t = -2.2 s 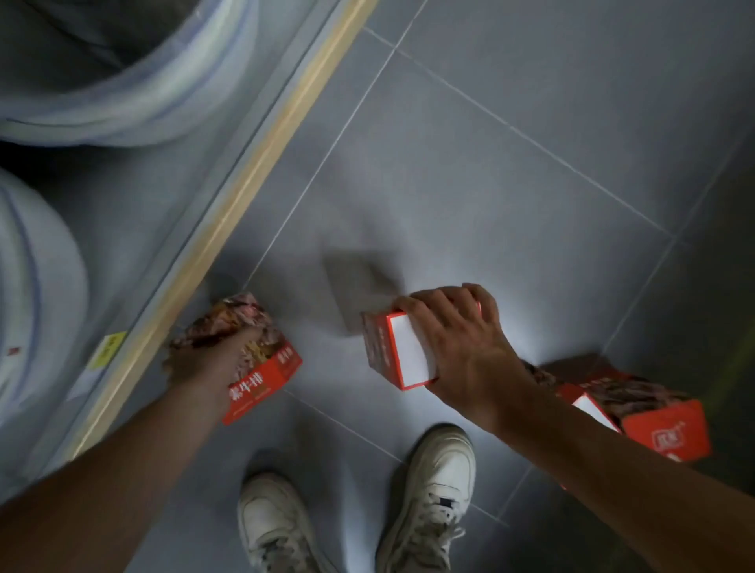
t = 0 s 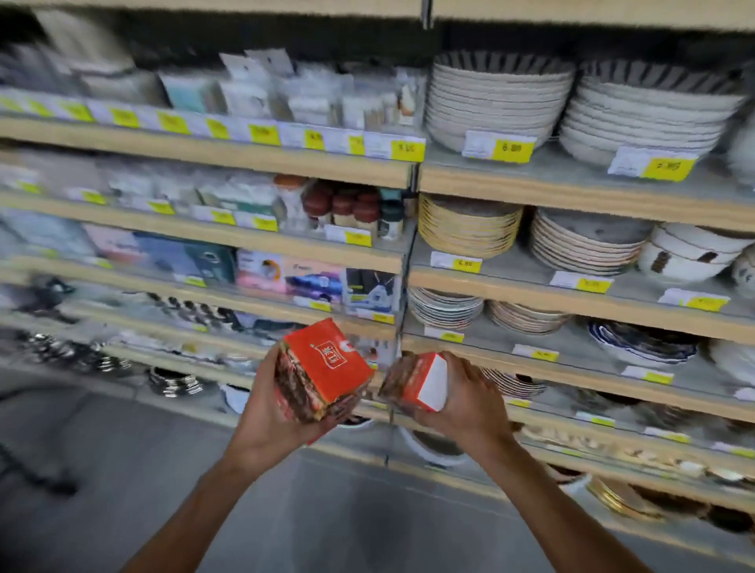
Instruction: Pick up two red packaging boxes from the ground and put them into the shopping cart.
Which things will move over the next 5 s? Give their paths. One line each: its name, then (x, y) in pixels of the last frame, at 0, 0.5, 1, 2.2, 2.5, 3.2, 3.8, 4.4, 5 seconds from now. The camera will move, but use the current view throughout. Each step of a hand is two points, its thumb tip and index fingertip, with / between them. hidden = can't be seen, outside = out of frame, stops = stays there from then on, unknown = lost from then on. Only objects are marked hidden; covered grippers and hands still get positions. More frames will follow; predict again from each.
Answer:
red box with logo top: (323, 370) outside outside outside outside outside outside outside outside
red box with white end: (416, 382) (149, 412) outside outside outside outside outside outside outside
left hand: (335, 428)/(292, 344) (35, 506)/outside outside outside outside outside outside outside outside
right hand: (400, 405)/(440, 352) (93, 459)/(167, 373) outside outside outside outside outside outside outside

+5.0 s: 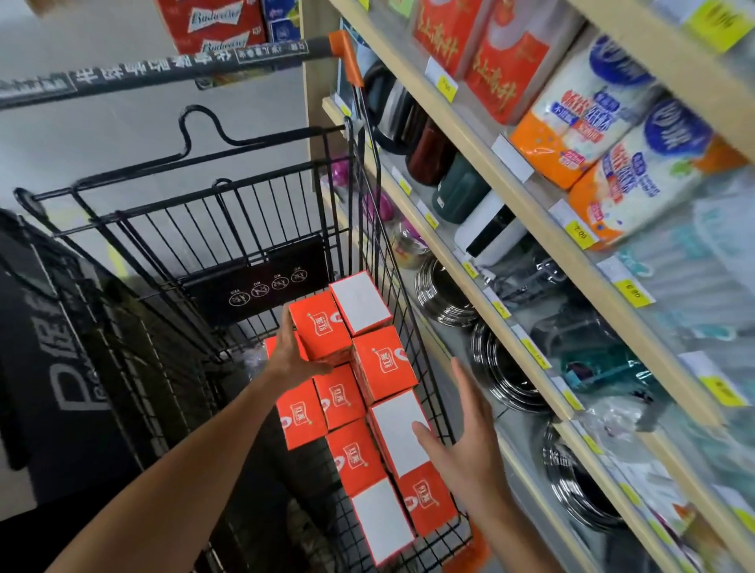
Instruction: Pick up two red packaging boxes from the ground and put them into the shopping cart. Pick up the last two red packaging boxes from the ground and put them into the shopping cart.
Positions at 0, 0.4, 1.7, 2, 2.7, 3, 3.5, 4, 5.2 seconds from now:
left hand: (331, 375)/(305, 303) (337, 411)/(303, 330) unknown
right hand: (417, 425)/(455, 359) (436, 415)/(456, 345) unknown

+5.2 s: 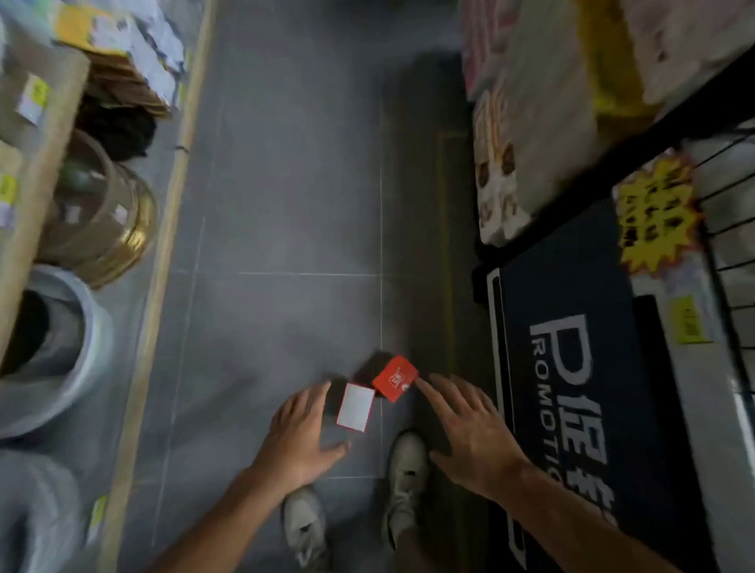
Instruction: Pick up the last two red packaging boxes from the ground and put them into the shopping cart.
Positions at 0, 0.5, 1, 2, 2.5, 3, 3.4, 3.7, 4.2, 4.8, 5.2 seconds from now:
red box with white end: (355, 406) (360, 399) (340, 411) (256, 398) outside hidden hidden hidden hidden hidden hidden
red box with logo top: (394, 377) (394, 377) (392, 378) (375, 380) (279, 375) outside hidden hidden hidden hidden hidden
left hand: (352, 441)/(325, 382) (380, 419)/(344, 381) (350, 432)/(328, 399) (262, 438)/(232, 393) outside unknown
right hand: (430, 448)/(421, 375) (412, 413)/(412, 361) (404, 410)/(387, 358) (381, 405)/(381, 356) outside/(292, 380) unknown

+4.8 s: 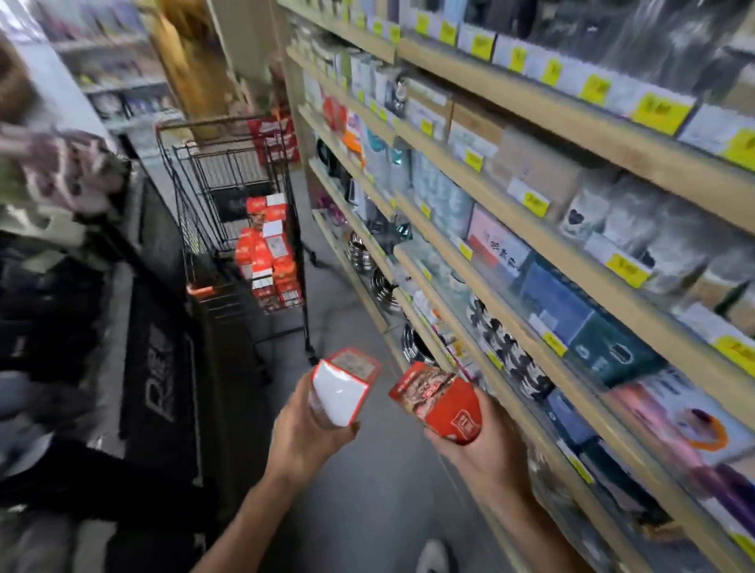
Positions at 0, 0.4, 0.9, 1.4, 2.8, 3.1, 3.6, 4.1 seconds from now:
red box with white end: (343, 388) (297, 323) (214, 267) (200, 213) (229, 253) (236, 259) (227, 246) (227, 246)
red box with logo top: (438, 403) (375, 323) (291, 268) (262, 214) (232, 201) (237, 210) (235, 203) (246, 218)
left hand: (356, 433)/(326, 373) (323, 356)/(274, 323) (237, 295)/(202, 270) (222, 235)/(191, 219) (240, 254)/(225, 262) (243, 257)/(233, 264) (220, 237)/(215, 232) (209, 227)/(207, 217)
right hand: (428, 438)/(466, 387) (372, 347)/(396, 309) (284, 282)/(312, 257) (254, 223)/(276, 209) (220, 204)/(248, 199) (224, 213)/(252, 208) (222, 200)/(252, 196) (236, 214)/(258, 204)

